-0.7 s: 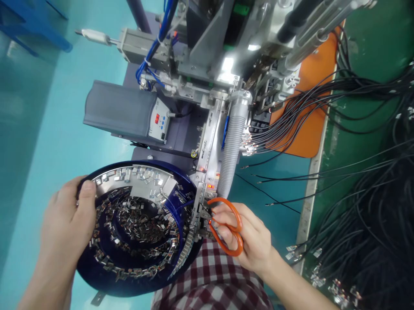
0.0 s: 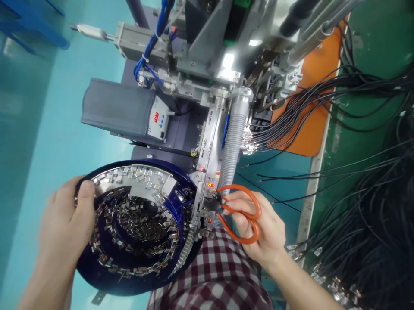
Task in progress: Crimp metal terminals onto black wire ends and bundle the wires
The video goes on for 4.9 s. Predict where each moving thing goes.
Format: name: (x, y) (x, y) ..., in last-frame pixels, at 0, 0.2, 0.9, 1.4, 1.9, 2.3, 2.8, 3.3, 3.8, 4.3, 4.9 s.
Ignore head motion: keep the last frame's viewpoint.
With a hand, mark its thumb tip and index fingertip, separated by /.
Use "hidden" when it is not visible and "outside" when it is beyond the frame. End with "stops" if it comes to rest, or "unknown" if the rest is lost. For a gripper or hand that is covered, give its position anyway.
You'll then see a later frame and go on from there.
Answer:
orange-handled scissors: (233, 211) (233, 209) (236, 205) (238, 204) (240, 209) (238, 213) (238, 211) (236, 213) (228, 240) (214, 257) (217, 278)
left hand: (89, 183)/(94, 179) (90, 182)/(93, 178) (94, 183)/(93, 177) (93, 182)/(91, 175) (89, 183)/(75, 174) (86, 186)/(73, 178) (90, 186)/(74, 179) (91, 188)/(76, 178) (90, 187)/(88, 182) (90, 192)/(82, 183) (92, 193)/(82, 185)
right hand: (237, 215)/(228, 207) (237, 213)/(228, 205) (240, 209)/(230, 198) (243, 209)/(233, 199) (245, 215)/(235, 205) (242, 217)/(233, 208) (243, 216)/(234, 207) (241, 216)/(232, 208) (233, 245)/(224, 236) (218, 263)/(207, 256) (221, 287)/(209, 275)

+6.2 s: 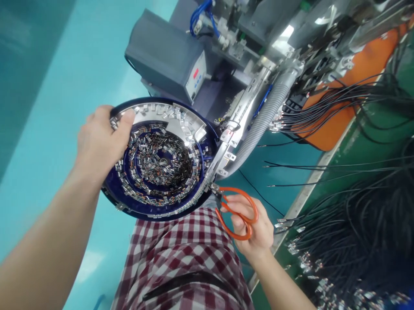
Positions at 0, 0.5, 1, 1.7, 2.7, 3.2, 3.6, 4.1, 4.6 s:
orange-handled scissors: (233, 210) (229, 195) (231, 192) (239, 182) (236, 185) (239, 188) (239, 188) (249, 169) (249, 160)
left hand: (132, 114)/(116, 110) (132, 114)/(116, 110) (132, 114)/(117, 110) (131, 114)/(115, 109) (132, 114)/(114, 109) (130, 113)/(116, 109) (126, 109)/(120, 111) stops
right hand: (235, 218)/(228, 207) (229, 199)/(224, 190) (230, 197)/(225, 189) (241, 185)/(236, 179) (237, 189)/(232, 180) (242, 192)/(237, 186) (242, 193)/(235, 184) (252, 174)/(247, 167) (250, 163)/(246, 155)

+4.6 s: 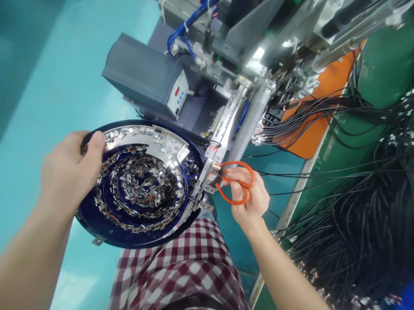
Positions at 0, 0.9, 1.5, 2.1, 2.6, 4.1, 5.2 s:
orange-handled scissors: (232, 181) (241, 185) (237, 177) (239, 192) (231, 207) (235, 169) (246, 184)
left hand: (101, 135)/(96, 135) (96, 138)/(94, 136) (93, 135)/(89, 132) (94, 138)/(90, 138) (94, 136)/(95, 141) (95, 136)/(93, 138) (91, 136)/(96, 140)
right hand: (234, 184)/(229, 177) (243, 188)/(238, 180) (237, 181)/(232, 175) (242, 197)/(235, 189) (234, 213)/(227, 204) (234, 172)/(231, 165) (250, 187)/(246, 179)

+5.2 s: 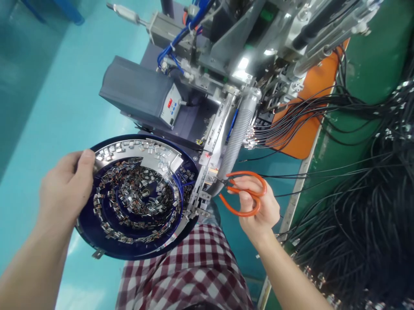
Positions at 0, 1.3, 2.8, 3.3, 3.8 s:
orange-handled scissors: (238, 191) (225, 191) (225, 175) (228, 182) (223, 188)
right hand: (242, 193)/(237, 186) (227, 193)/(221, 186) (226, 178)/(221, 171) (230, 185)/(224, 178) (225, 192)/(218, 185)

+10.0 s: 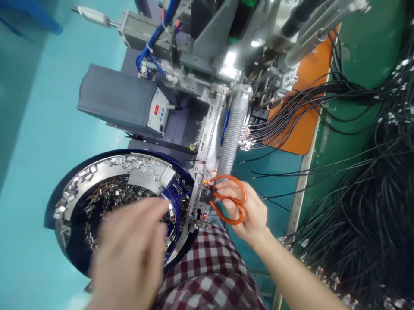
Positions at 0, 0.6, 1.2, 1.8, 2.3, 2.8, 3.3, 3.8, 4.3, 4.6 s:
orange-handled scissors: (224, 198) (223, 198) (242, 197) (228, 180) (219, 177) (219, 176) (271, 211) outside (267, 242) (229, 186)
right hand: (227, 201)/(219, 194) (229, 199)/(220, 193) (252, 198)/(243, 191) (225, 176)/(225, 178) (218, 176)/(219, 177) (219, 175)/(220, 176) (275, 212)/(267, 202) (315, 306)/(313, 302) unknown

